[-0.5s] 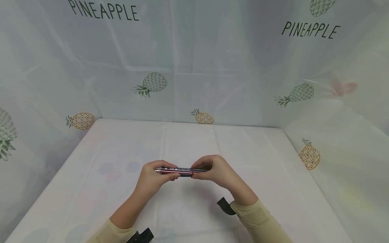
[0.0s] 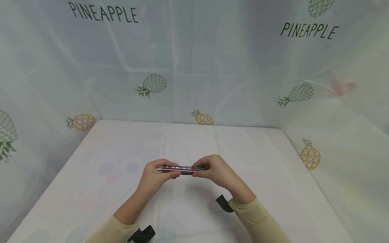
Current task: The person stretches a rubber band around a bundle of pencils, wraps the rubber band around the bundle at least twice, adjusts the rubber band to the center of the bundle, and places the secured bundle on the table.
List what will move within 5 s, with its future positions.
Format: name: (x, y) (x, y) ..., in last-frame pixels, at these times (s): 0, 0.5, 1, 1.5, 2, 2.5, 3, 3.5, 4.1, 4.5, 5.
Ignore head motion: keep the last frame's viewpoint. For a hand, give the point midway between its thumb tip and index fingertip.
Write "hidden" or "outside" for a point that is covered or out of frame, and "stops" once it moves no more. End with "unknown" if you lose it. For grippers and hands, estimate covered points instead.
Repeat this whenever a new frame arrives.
bundle of pencils: (183, 169) (184, 167) (185, 168) (184, 167) (181, 162) (179, 158) (185, 156) (187, 155) (190, 150) (192, 153) (190, 159)
red rubber band: (193, 170) (194, 167) (193, 168) (188, 168) (180, 162) (179, 158) (185, 156) (188, 155) (188, 150) (191, 153) (190, 159)
left hand: (179, 173) (181, 171) (184, 172) (178, 168) (167, 156) (164, 153) (169, 154) (169, 152) (170, 149) (174, 153) (174, 160)
right hand: (193, 176) (192, 172) (189, 173) (194, 174) (198, 166) (199, 158) (204, 154) (208, 154) (212, 152) (213, 154) (211, 161)

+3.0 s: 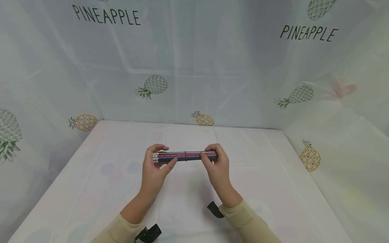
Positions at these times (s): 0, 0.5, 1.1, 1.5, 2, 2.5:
left hand: (170, 154) (169, 152) (170, 150) (174, 154) (174, 161) (175, 162)
right hand: (204, 154) (208, 155) (212, 153) (213, 155) (211, 161) (212, 162)

